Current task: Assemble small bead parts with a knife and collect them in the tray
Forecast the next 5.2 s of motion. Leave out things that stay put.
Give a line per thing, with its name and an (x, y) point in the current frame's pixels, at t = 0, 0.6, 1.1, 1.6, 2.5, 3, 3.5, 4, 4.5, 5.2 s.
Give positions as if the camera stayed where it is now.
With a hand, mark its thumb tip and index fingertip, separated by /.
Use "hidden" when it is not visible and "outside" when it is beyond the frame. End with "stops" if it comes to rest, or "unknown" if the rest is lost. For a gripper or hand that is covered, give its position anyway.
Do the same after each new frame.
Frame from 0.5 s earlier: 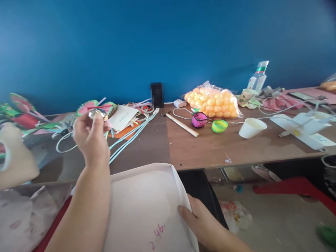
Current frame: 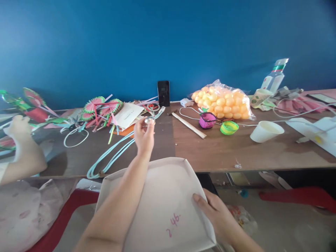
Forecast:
white cardboard tray: (155, 206) (163, 147) stops
small shiny metal bead assembly: (149, 121) (163, 118) (164, 116) (171, 107) (160, 106) (161, 104) (161, 104) (161, 103) (161, 100) (159, 108)
tiny metal part: (176, 144) (176, 144) (175, 143) (185, 103) hidden hidden hidden hidden hidden hidden
left hand: (152, 120)/(147, 118) (166, 117)/(162, 113) (168, 117)/(163, 114) (176, 106)/(173, 104) (157, 103)/(158, 105) (158, 102)/(160, 103) (158, 103)/(159, 103) (158, 102)/(160, 103) (157, 98)/(160, 99) (154, 105)/(158, 107)
right hand: (193, 194)/(185, 195) (191, 141)/(190, 141) (178, 143)/(178, 145) (185, 100)/(188, 104) (164, 103)/(166, 103) (164, 101)/(166, 102) (164, 100)/(167, 102) (163, 100)/(165, 102) (164, 97)/(165, 100) (163, 101)/(162, 102)

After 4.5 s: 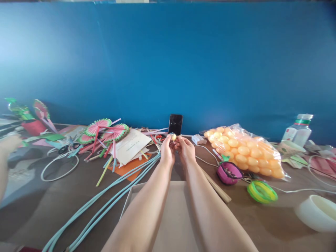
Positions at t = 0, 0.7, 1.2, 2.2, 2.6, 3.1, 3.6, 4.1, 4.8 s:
small shiny metal bead assembly: (174, 137) (169, 143) (170, 143) stops
left hand: (171, 135)/(173, 137) (164, 139)/(168, 142) (166, 139)/(170, 143) stops
right hand: (179, 136)/(178, 138) (174, 135)/(172, 136) (183, 128)/(180, 129) (172, 129)/(184, 130) (168, 127)/(181, 127) (168, 127)/(181, 128) (168, 127)/(181, 128) (179, 133)/(185, 127) (185, 137)/(178, 132)

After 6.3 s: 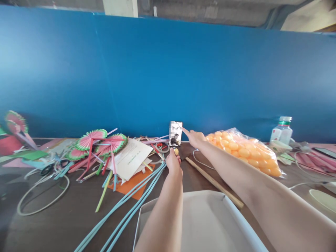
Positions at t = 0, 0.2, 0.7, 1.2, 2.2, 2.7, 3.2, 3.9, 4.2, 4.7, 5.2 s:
right hand: (193, 137)/(182, 127) (190, 140)/(178, 133) (190, 137)/(178, 129) (189, 140)/(178, 133) (183, 145)/(173, 138) (183, 144)/(173, 137) (185, 144)/(174, 138) (187, 144)/(176, 138) (187, 144)/(176, 138) (191, 144)/(178, 138) (191, 144)/(179, 138)

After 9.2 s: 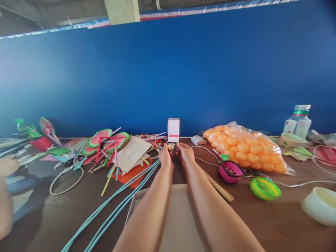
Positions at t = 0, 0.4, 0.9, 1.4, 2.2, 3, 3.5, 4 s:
left hand: (166, 144)/(169, 146) (166, 143)/(169, 145) (167, 143)/(169, 144) (167, 142)/(169, 143) (167, 142)/(169, 143) (168, 141)/(169, 143) (167, 141)/(169, 142) (168, 140)/(170, 139)

